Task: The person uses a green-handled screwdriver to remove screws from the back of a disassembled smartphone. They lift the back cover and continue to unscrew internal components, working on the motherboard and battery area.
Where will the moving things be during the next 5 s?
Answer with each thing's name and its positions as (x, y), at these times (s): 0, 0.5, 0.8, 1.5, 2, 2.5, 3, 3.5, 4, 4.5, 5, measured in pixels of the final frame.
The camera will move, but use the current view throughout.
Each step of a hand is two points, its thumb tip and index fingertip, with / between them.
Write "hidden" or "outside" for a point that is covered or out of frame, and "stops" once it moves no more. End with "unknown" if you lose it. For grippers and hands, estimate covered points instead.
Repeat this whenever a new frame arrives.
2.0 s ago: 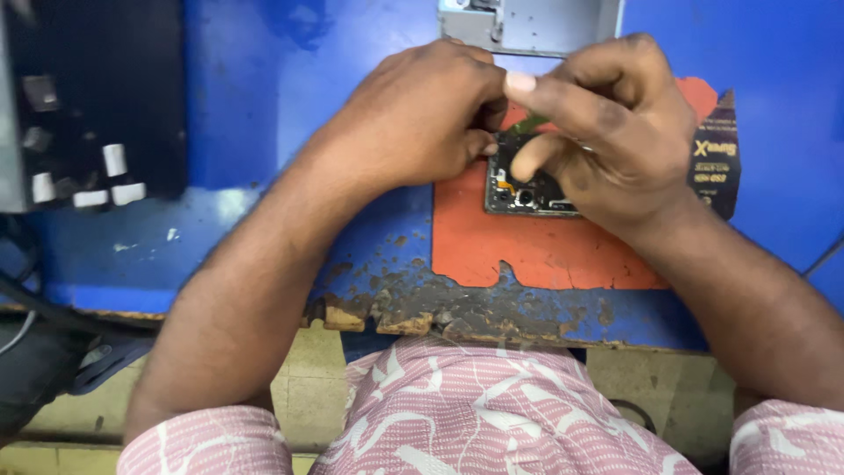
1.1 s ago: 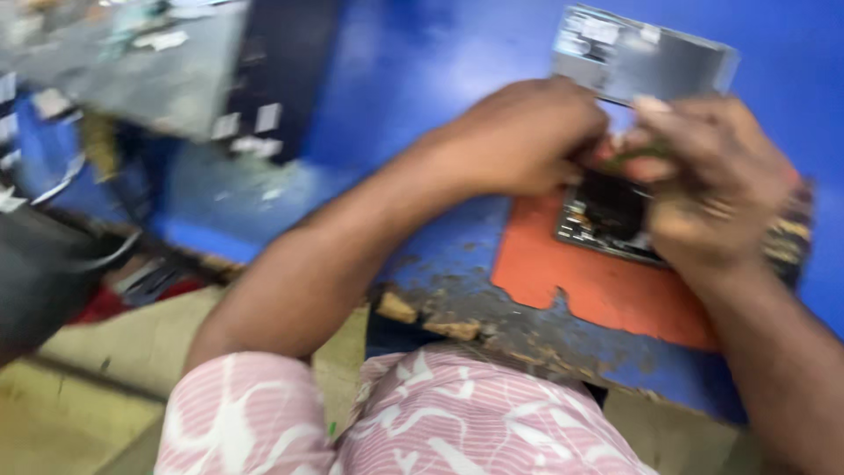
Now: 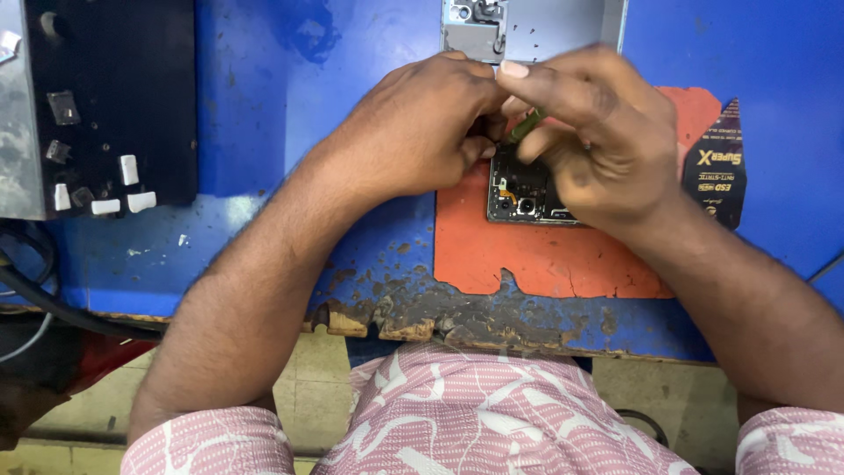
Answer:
green-handled screwdriver: (526, 125) (561, 106) (549, 145) (530, 158) (519, 166) (530, 159) (527, 175) (537, 168) (547, 157) (548, 154) (560, 144)
left hand: (478, 149)/(491, 122) (494, 151)/(499, 125) (483, 93)/(480, 74) (518, 39)/(509, 31) (489, 58)/(501, 47) (484, 69)/(501, 59) (491, 75)/(500, 67) (512, 87)/(514, 75) (537, 113)/(518, 83) (497, 108)/(522, 87) (488, 146)/(505, 128)
right hand: (528, 126)/(512, 88) (561, 92)/(575, 59) (556, 128)/(548, 96) (546, 187)/(477, 170) (571, 159)/(507, 139) (541, 145)/(502, 138) (559, 156)/(506, 142) (570, 146)/(531, 134) (569, 143)/(537, 124) (556, 148)/(525, 123) (562, 128)/(566, 96)

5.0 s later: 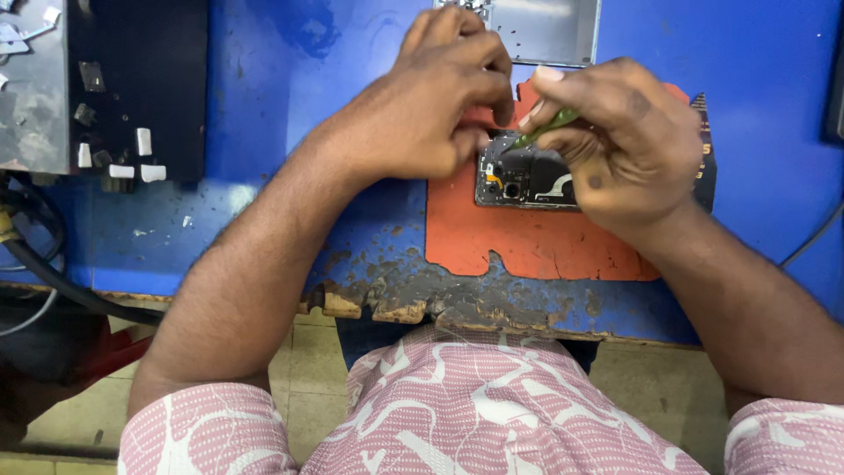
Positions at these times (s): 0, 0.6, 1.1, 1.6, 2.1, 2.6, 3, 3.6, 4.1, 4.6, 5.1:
green-handled screwdriver: (543, 128) (647, 40) (521, 148) (506, 158) (493, 168) (493, 167) (493, 165) (491, 164) (489, 167) (489, 163) (490, 159)
left hand: (478, 139)/(493, 120) (500, 34)/(504, 26) (465, 32)/(474, 22) (474, 45)/(485, 38) (472, 57)/(489, 52) (473, 60)/(489, 54) (476, 64)/(490, 59) (477, 67)/(491, 59) (474, 68)/(491, 64) stops
right hand: (545, 116)/(547, 80) (639, 59)/(689, 5) (515, 139)/(503, 109) (488, 178)/(473, 173) (513, 149)/(491, 142) (500, 161)/(484, 158) (493, 165)/(490, 151) (543, 164)/(475, 150) (530, 154)/(471, 142) (520, 155)/(470, 136) (512, 151)/(472, 123)

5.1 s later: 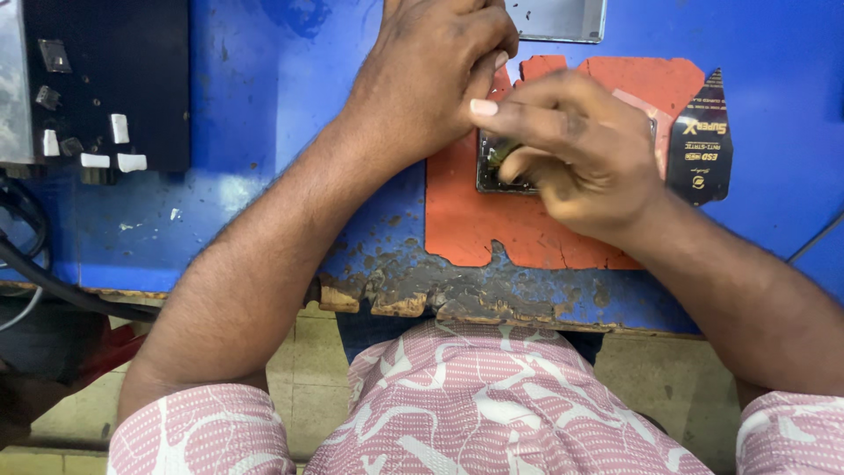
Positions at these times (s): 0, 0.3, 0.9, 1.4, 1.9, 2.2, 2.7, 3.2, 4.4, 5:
green-handled screwdriver: (501, 150) (516, 143) (661, 22) (606, 80) (547, 134) (545, 135) (532, 142) (521, 148) hidden hidden
left hand: (486, 57)/(502, 49) (484, 62)/(502, 52) (523, 49)/(515, 38) (485, 3)/outside (481, 13)/(481, 7) (482, 21)/(493, 11) (494, 35)/(501, 27) (493, 47)/(501, 37) (488, 54)/(502, 46) (487, 54)/(504, 43)
right hand: (524, 141)/(482, 113) (545, 125)/(511, 96) (663, 55)/(716, 5) (590, 82)/(620, 40) (533, 137)/(521, 102) (540, 135)/(518, 106) (549, 166)/(496, 159) (584, 140)/(512, 132) (569, 151)/(507, 151) (570, 155)/(505, 146)

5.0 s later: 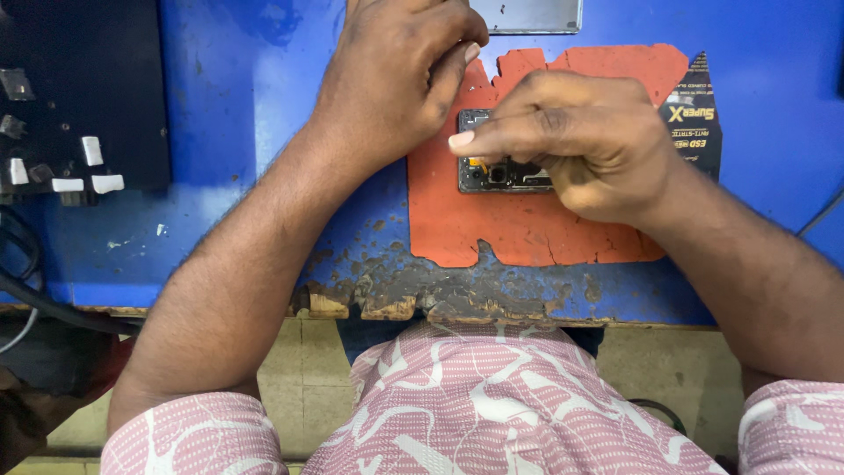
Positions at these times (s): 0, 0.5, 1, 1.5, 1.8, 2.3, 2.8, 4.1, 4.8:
green-handled screwdriver: hidden hidden hidden hidden hidden hidden hidden (679, 8) (620, 88)
opened black smartphone: (527, 169) (527, 169) (527, 169) (527, 169) (527, 169) (527, 169) (527, 169) (582, 156) (537, 130)
left hand: (456, 52)/(471, 41) (458, 56)/(469, 44) (457, 58)/(471, 47) (459, 58)/(469, 49) (458, 58)/(468, 51) (459, 59)/(471, 53) (462, 60)/(471, 54) (539, 209)/(574, 120) (485, 216)/(504, 152)
right hand: (544, 150)/(472, 146) (553, 141)/(476, 140) (539, 148)/(471, 135) (537, 153)/(497, 138) (511, 159)/(509, 139) (500, 174)/(497, 139) (502, 174)/(500, 139) (759, 7)/outside (590, 105)/(629, 30)

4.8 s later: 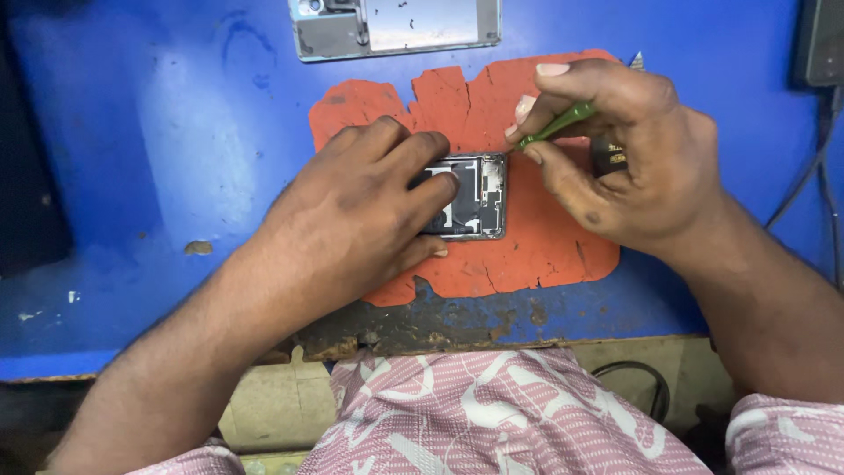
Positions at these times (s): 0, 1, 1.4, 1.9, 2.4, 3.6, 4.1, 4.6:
green-handled screwdriver: (557, 125) (530, 143) (521, 149) (504, 157) (501, 161) (498, 145) (515, 143) (529, 136)
opened black smartphone: (455, 198) (448, 191) (452, 210) (412, 230) stops
left hand: (428, 260)/(439, 193) (432, 262)/(437, 193) (436, 266)/(445, 196) (448, 219)/(447, 179) (450, 91)/(451, 68) (451, 166)/(440, 146) (454, 164)/(443, 146) (463, 168)/(461, 142)
right hand: (530, 135)/(557, 68) (513, 169)/(506, 144) (538, 130)/(506, 123) (520, 138)/(499, 132) (543, 130)/(483, 134) (538, 126)/(485, 113) (526, 123)/(499, 107) (558, 119)/(545, 97)

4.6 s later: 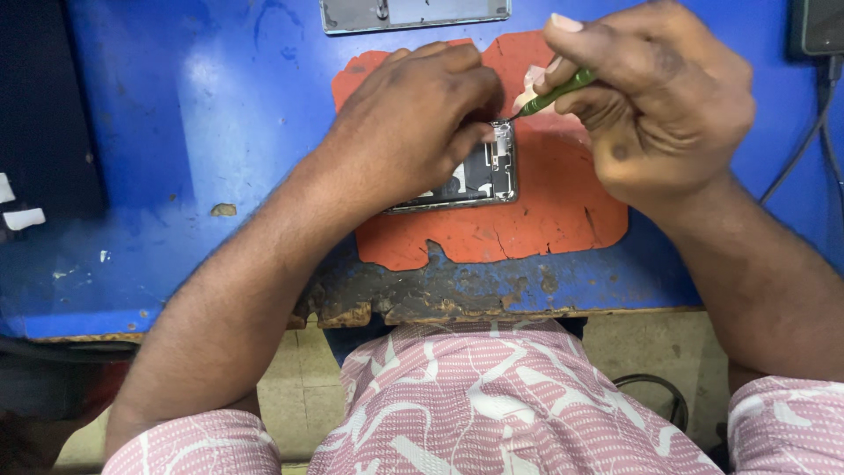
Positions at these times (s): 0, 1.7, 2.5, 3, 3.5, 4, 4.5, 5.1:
green-handled screwdriver: (557, 92) (517, 121) (521, 104) (539, 96) (535, 96) (507, 129) (510, 122) (517, 117)
left hand: (489, 136)/(489, 110) (460, 11)/outside (475, 150)/(481, 112) (472, 148)/(475, 114) (483, 149)/(478, 113) stops
right hand: (582, 82)/(576, 47) (536, 104)/(494, 89) (527, 96)/(503, 57) (559, 81)/(539, 51) (536, 97)/(533, 49) (550, 110)/(504, 110) (524, 104)/(496, 92) (529, 100)/(502, 73)

